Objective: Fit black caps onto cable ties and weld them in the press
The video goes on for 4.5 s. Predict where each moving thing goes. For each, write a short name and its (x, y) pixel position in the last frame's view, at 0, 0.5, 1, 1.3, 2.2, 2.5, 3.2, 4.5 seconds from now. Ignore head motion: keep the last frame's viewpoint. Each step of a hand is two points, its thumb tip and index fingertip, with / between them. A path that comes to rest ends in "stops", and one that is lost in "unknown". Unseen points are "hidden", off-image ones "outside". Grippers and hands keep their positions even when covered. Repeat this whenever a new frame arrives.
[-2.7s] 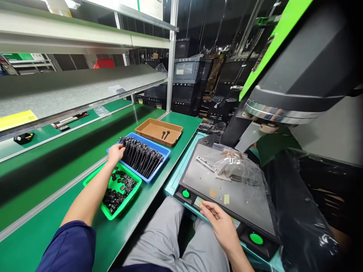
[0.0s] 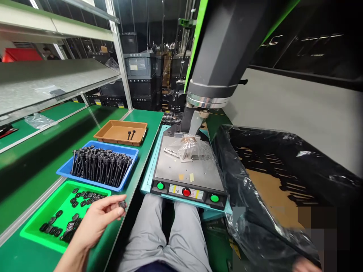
black cable tie: hidden (183, 201) (182, 197) (182, 199) (186, 174) (189, 160) (189, 147) (188, 148)
small black cap: (122, 204) (164, 189) (170, 187) (174, 188) (188, 158) (191, 150) (191, 139) (191, 139)
clear plastic film: (191, 147) (191, 147) (191, 147) (191, 147) (191, 147) (191, 147) (184, 140) (183, 143)
left hand: (123, 209)/(126, 197) (167, 195)/(169, 184) (174, 191)/(176, 181) (175, 191)/(180, 182) (171, 147)/(172, 150) (178, 145)/(176, 142) (180, 138)/(178, 135) (181, 141)/(176, 136)

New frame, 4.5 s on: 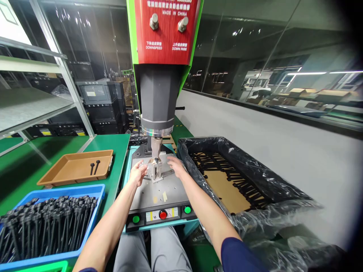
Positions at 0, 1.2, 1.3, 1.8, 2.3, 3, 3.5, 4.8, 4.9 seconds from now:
black cable tie: (156, 168) (156, 168) (156, 168) (156, 168) (156, 168) (156, 168) (156, 169) (165, 187) (164, 189)
small black cap: (156, 160) (156, 160) (156, 160) hidden hidden hidden (158, 160) (165, 182) (164, 184)
left hand: (147, 165)/(143, 160) (134, 214)/(129, 203) (134, 214)/(129, 203) (136, 216)/(128, 202) (135, 206)/(128, 197) (150, 166)/(150, 164) (149, 165)/(148, 162) (139, 176)/(131, 168) (137, 180)/(128, 171)
right hand: (168, 163)/(166, 158) (190, 208)/(194, 196) (190, 209)/(194, 196) (189, 208)/(195, 196) (189, 208)/(194, 196) (184, 199)/(184, 193) (158, 168)/(158, 163) (162, 186)/(164, 179) (161, 189)/(163, 181)

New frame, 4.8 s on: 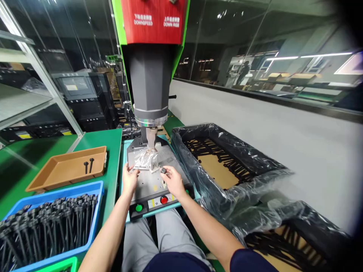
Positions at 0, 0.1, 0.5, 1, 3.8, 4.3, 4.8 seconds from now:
black cable tie: (164, 176) (163, 178) (158, 188) (152, 190) hidden hidden hidden
small black cap: (163, 171) (162, 173) (159, 181) (151, 182) hidden hidden hidden
black cable tie: hidden hidden hidden hidden hidden (266, 249) (181, 221)
left hand: (138, 169)/(128, 162) (136, 173)/(125, 166) (160, 189)/(160, 184) (155, 194)/(157, 192) unknown
right hand: (162, 175)/(163, 168) (161, 178)/(162, 170) (155, 185)/(159, 178) (150, 190)/(149, 189) unknown

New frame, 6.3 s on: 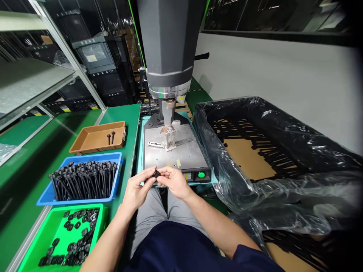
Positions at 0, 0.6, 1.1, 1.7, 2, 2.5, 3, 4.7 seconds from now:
black cable tie: (161, 179) (171, 190) (174, 172) (167, 150) (171, 139) (168, 134) (168, 134) (167, 138)
small black cap: (155, 173) (160, 173) (171, 159) (168, 138) (172, 133) (169, 128) stops
left hand: (154, 180)/(157, 171) (158, 177)/(161, 171) (159, 159)/(157, 151) (163, 132)/(162, 133) (166, 133)/(165, 132) (164, 131)/(163, 130) (164, 131)/(164, 130) (168, 136)/(162, 127)
right hand: (157, 178)/(157, 173) (161, 177)/(159, 171) (171, 159)/(170, 157) (167, 141)/(168, 138) (171, 136)/(174, 132) (167, 130)/(170, 128) (174, 128)/(173, 124) (190, 127)/(185, 128)

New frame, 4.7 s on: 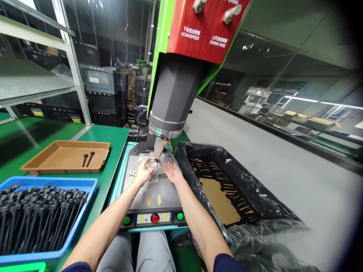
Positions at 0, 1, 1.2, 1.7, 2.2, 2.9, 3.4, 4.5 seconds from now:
left hand: (156, 168)/(150, 158) (123, 205)/(117, 194) (125, 216)/(117, 204) unknown
right hand: (174, 162)/(169, 162) (186, 204)/(190, 200) (182, 211)/(187, 202) (182, 215)/(187, 202) (182, 214)/(188, 202) (182, 214)/(188, 202) (179, 206)/(178, 201) (157, 161)/(156, 158)

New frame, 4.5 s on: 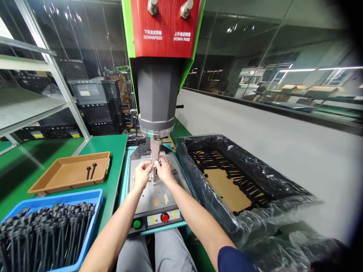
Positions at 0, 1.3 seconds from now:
black cable tie: (155, 171) (147, 211)
small black cap: (157, 162) (148, 201)
left hand: (153, 164)/(152, 163) (149, 212)/(150, 213)
right hand: (157, 162)/(155, 160) (146, 210)/(147, 196)

